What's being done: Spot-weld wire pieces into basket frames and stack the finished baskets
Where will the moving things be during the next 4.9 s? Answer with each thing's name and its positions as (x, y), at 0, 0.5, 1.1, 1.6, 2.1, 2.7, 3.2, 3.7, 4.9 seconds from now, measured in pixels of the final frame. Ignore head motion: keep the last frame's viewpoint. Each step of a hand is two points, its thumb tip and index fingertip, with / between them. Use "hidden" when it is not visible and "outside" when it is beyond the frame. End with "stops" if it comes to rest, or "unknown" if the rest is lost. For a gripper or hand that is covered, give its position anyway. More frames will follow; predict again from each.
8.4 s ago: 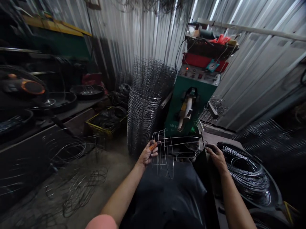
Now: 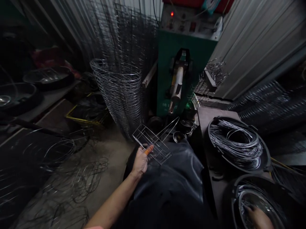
wire basket frame with arched handle: (154, 143) (152, 140) (156, 140) (154, 141) (158, 139) (157, 133) stops
left hand: (153, 146)/(147, 146) (149, 141)/(144, 140) (154, 141)/(147, 139) (151, 147)/(145, 143) (154, 141)/(149, 140) (154, 134)/(148, 134) (155, 131)/(149, 132) (157, 134)/(150, 133) (155, 132)/(150, 133)

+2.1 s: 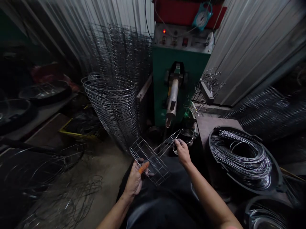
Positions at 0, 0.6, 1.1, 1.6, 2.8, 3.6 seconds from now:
wire basket frame with arched handle: (153, 159) (152, 152) (153, 150) (152, 149) (151, 151) (150, 150)
left hand: (148, 164)/(143, 160) (148, 155)/(142, 154) (150, 151)/(144, 151) (152, 154)/(145, 153) (150, 152)/(144, 153) (148, 150)/(144, 150)
right hand: (175, 139)/(174, 144) (171, 131)/(170, 135) (171, 128)/(170, 131) (170, 155)/(168, 158) (169, 151)/(169, 156) (166, 151)/(167, 157)

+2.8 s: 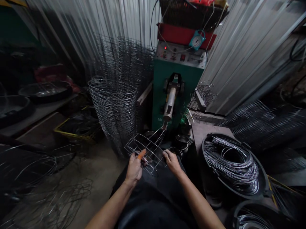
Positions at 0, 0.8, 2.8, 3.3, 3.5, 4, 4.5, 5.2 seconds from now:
wire basket frame with arched handle: (146, 151) (146, 150) hidden (147, 164) (148, 166) (142, 169) (145, 163) (141, 172)
right hand: (163, 152)/(163, 157) (161, 152)/(161, 158) outside (258, 224)/(256, 224) (201, 166)/(199, 168) (165, 149)/(165, 154) (163, 154)/(164, 159) (154, 167)/(155, 171)

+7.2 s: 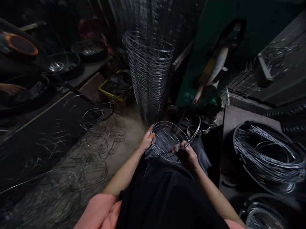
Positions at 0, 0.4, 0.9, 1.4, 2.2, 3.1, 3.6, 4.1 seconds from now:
wire basket frame with arched handle: (171, 141) (171, 139) (171, 139) (171, 136) (177, 133) (179, 123) (179, 122) (179, 120)
left hand: (155, 132)/(152, 125) (153, 134)/(151, 126) (162, 120)/(158, 115) (167, 116)/(164, 111) (169, 138)/(165, 131) (175, 120)/(169, 120) stops
right hand: (187, 145)/(183, 148) (197, 142)/(194, 143) (203, 152)/(202, 153) (194, 127)/(192, 133) (202, 123)/(199, 129) (202, 107)/(200, 112) (203, 107)/(200, 111) (194, 128)/(191, 130)

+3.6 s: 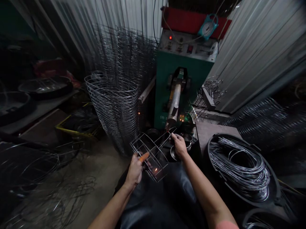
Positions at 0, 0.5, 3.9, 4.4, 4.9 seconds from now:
oval wire basket frame: hidden hidden hidden (111, 87) (112, 112)
left hand: (148, 154)/(142, 154) (148, 155)/(143, 155) (82, 139)/(74, 128) (116, 78)/(113, 83) (34, 117)/(52, 124)
right hand: (172, 135)/(171, 138) (168, 159)/(166, 161) unknown

